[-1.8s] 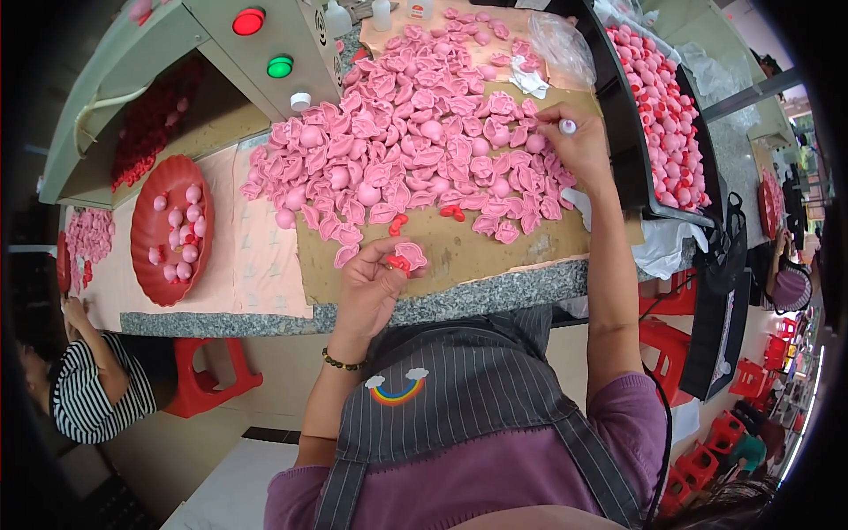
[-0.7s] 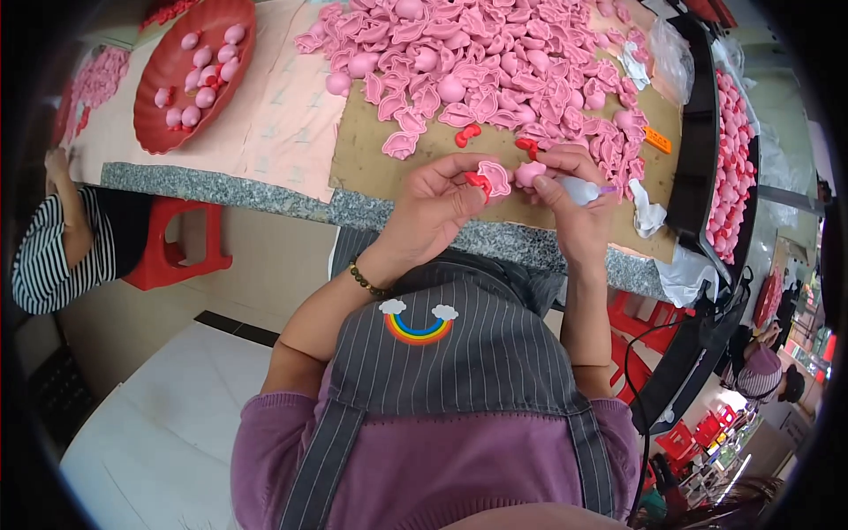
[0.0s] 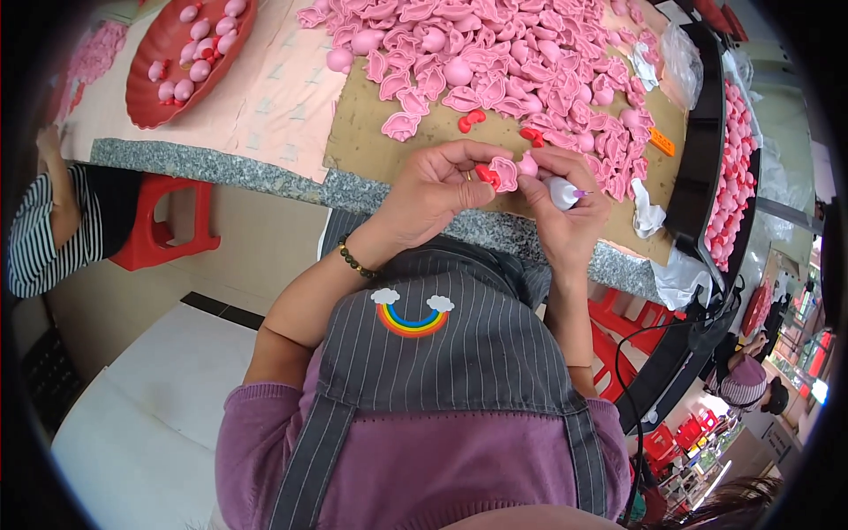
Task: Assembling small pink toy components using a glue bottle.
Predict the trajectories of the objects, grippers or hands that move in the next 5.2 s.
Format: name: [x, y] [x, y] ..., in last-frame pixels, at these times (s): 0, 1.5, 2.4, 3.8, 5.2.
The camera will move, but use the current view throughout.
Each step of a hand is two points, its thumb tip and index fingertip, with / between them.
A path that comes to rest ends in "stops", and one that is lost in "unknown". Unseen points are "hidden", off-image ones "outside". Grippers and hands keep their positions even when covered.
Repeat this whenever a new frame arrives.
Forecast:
small glue bottle with purple nozzle: [563, 193] [552, 232] [550, 220] [530, 220] [523, 225]
pink toy body with red feet: [500, 174] [507, 183] [516, 187] [496, 190] [487, 187]
pink toy half shell: [527, 166] [520, 186] [521, 183] [501, 188] [495, 189]
left hand: [486, 189]/[502, 153] [500, 196]/[513, 164] [501, 195]/[509, 170] [480, 192]/[491, 170] [471, 191]/[481, 176]
right hand: [526, 176]/[536, 153] [520, 199]/[535, 176] [499, 201]/[526, 167] [477, 208]/[508, 166] [471, 211]/[507, 163]

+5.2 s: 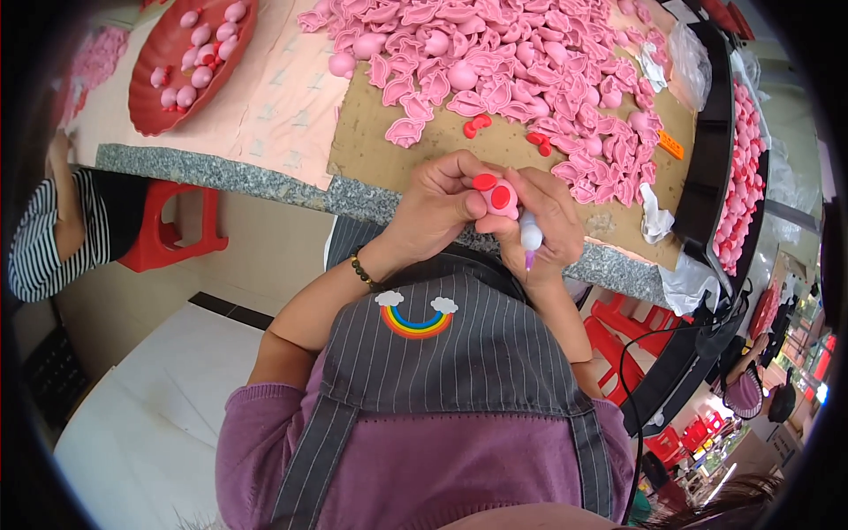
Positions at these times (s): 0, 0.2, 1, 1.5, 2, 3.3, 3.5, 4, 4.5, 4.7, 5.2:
small glue bottle with purple nozzle: [530, 233] [528, 237] [572, 222] [562, 218] [564, 220] [529, 192] [533, 186] [530, 190] [513, 197] [558, 207] [564, 210]
pink toy body with red feet: [494, 193] [491, 196] [518, 201] [512, 208] [513, 207] [487, 190] [489, 185] [490, 189] [475, 200] [510, 200] [514, 203]
pink toy half shell: [502, 195] [499, 195] [522, 197] [515, 202] [517, 200] [492, 188] [494, 184] [495, 188] [479, 196] [514, 195] [518, 197]
left hand: [478, 198]/[488, 182] [476, 200]/[484, 185] [505, 201]/[520, 179] [499, 208]/[512, 191] [496, 211]/[513, 188] [472, 187]/[484, 172] [473, 182]/[486, 170] [475, 195]/[490, 176] [466, 202]/[477, 188] [496, 203]/[504, 189] [495, 206]/[509, 189]
right hand: [477, 219]/[515, 169] [472, 220]/[510, 172] [531, 210]/[532, 192] [526, 213]/[522, 205] [527, 213]/[522, 201] [507, 196]/[507, 193] [509, 194]/[511, 191] [505, 192]/[512, 202] [496, 201]/[495, 200] [524, 206]/[525, 202] [526, 206]/[523, 198]

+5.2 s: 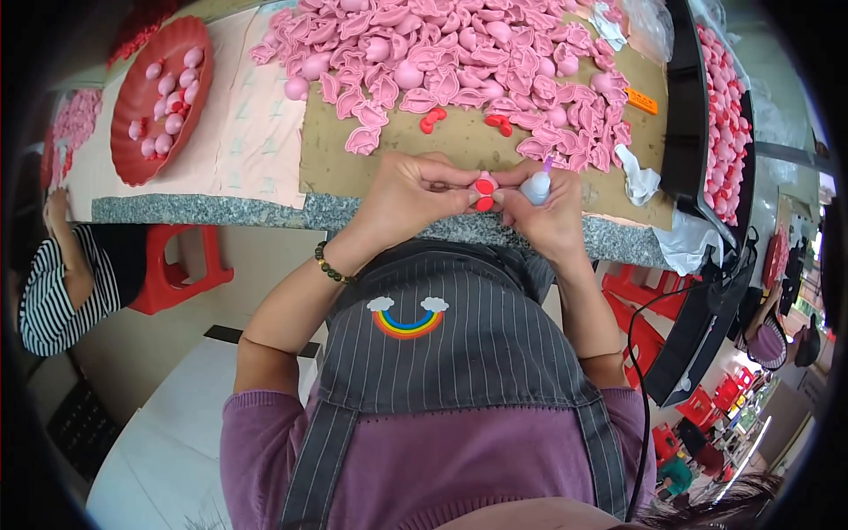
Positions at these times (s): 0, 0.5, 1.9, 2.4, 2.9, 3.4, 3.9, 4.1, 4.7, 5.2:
small glue bottle with purple nozzle: [537, 187] [538, 198] [521, 196] [518, 180] [515, 186] [519, 189] [532, 194] [549, 177] [525, 200] [529, 204]
pink toy body with red feet: [485, 189] [495, 194] [481, 182] [477, 163] [476, 175] [478, 177] [491, 173] [499, 168] [491, 185] [498, 188]
pink toy half shell: [488, 183] [492, 191] [485, 181] [481, 162] [480, 176] [482, 177] [495, 174] [502, 172] [484, 186] [490, 188]
left hand: [466, 196]/[478, 177] [489, 203]/[497, 173] [473, 183]/[480, 172] [469, 159]/[474, 155] [468, 170]/[474, 163] [473, 173]/[478, 166] [484, 170]/[487, 156] [486, 171]/[488, 150] [479, 191]/[491, 170] [489, 192]/[496, 173]
right hand: [497, 190]/[492, 183] [503, 209]/[500, 174] [473, 200]/[483, 179] [478, 172]/[478, 168] [473, 182]/[477, 172] [474, 187]/[480, 173] [490, 187]/[500, 159] [501, 176]/[509, 146] [479, 200]/[494, 168] [482, 201]/[500, 172]

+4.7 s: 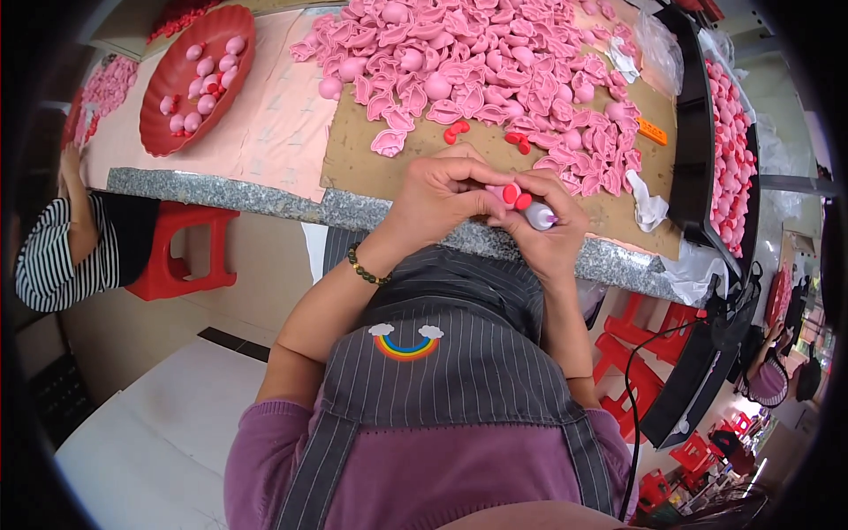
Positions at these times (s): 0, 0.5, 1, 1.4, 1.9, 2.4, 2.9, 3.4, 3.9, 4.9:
small glue bottle with purple nozzle: [539, 215] [543, 219] [552, 220] [557, 205] [545, 200] [539, 212] stops
pink toy body with red feet: [507, 197] [514, 201] [519, 200] [520, 187] [493, 185] [503, 201] [501, 200] [505, 205] [508, 201] [500, 192]
pink toy half shell: [501, 199] [506, 201] [514, 202] [515, 189] [497, 184] [504, 201] [502, 200] [508, 205] [511, 202] [505, 193]
left hand: [496, 204]/[508, 183] [505, 204]/[514, 186] [510, 208]/[519, 184] [516, 206]/[524, 169] [489, 196]/[502, 164] [484, 203]/[499, 186] [486, 205]/[498, 192] [495, 200]/[501, 195] [502, 205]/[509, 190] [503, 205]/[503, 192]
right hand: [495, 212]/[512, 181] [498, 214]/[517, 187] [503, 225]/[526, 187] [532, 201]/[529, 177] [504, 198]/[513, 167] [493, 216]/[508, 188] [490, 222]/[507, 193] [486, 232]/[512, 192] [490, 228]/[515, 192] [496, 213]/[517, 181]

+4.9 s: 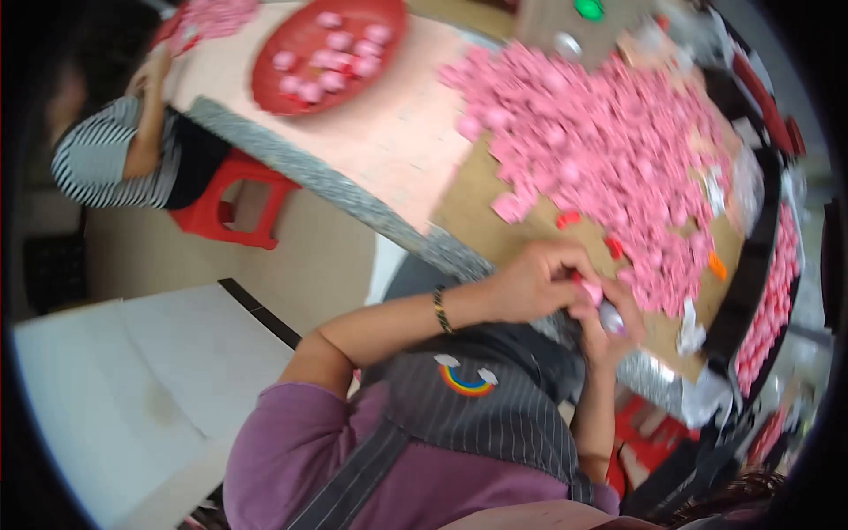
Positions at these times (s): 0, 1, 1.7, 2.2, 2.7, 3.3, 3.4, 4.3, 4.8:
small glue bottle with purple nozzle: [610, 317] [571, 239] [582, 284] [620, 282] [613, 293] [613, 286] [611, 286] [614, 291] [619, 310]
pink toy body with red feet: [587, 288] [319, 72] stops
pink toy half shell: [591, 290] [319, 72] stops
pink toy half shell: hidden hidden [502, 178] [541, 240] [561, 246] [571, 256] [570, 256] [572, 251] [583, 278]
red toy feet piece: [568, 219] [563, 221] [567, 257] [581, 261] [585, 272] [577, 270] [575, 269] [572, 263] [573, 275]
left hand: [582, 297]/[588, 287] [491, 130]/[495, 106] [498, 175]/[505, 167] [540, 244]/[549, 219] [559, 247]/[567, 226] [565, 257]/[572, 243] [564, 257]/[570, 242] [568, 264]/[582, 239] [570, 286]/[579, 251]
right hand: [572, 301]/[600, 279] [559, 230]/[572, 211] [574, 260]/[578, 250] [588, 268]/[597, 251] [584, 277]/[593, 266] [579, 272]/[591, 262] [576, 272]/[591, 260] [583, 276]/[592, 267] [587, 286]/[593, 273]

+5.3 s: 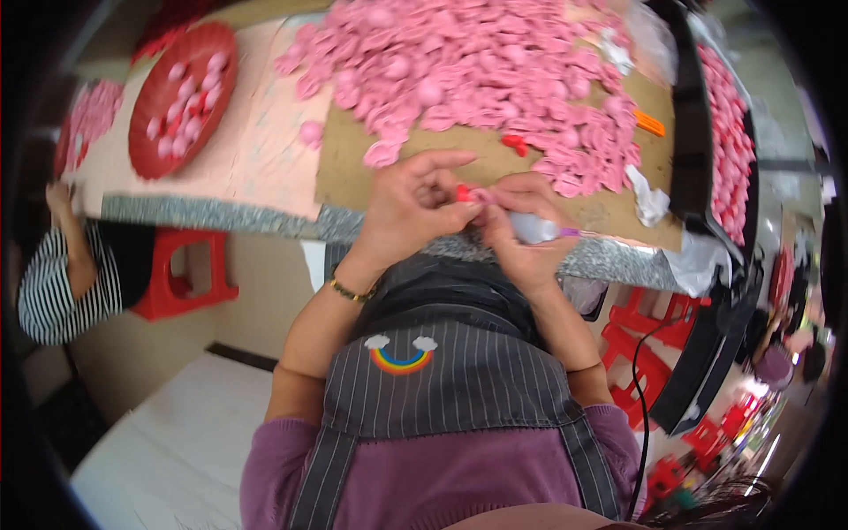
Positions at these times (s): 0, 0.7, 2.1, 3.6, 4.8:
small glue bottle with purple nozzle: [534, 228] [487, 196] [480, 174] [551, 157] [528, 177]
pink toy half shell: [480, 197] [412, 169] [413, 164] [444, 158] [450, 163]
red toy feet piece: [464, 193] [405, 172] [401, 173] [432, 169] [438, 171]
left hand: [468, 211]/[467, 159] [424, 178]/[420, 132] [407, 181]/[408, 142] [439, 175]/[440, 139] [448, 181]/[451, 144]
right hand: [489, 203]/[489, 197] [465, 204]/[473, 205] [470, 190]/[462, 164] [530, 161]/[537, 142] [507, 179]/[521, 163]

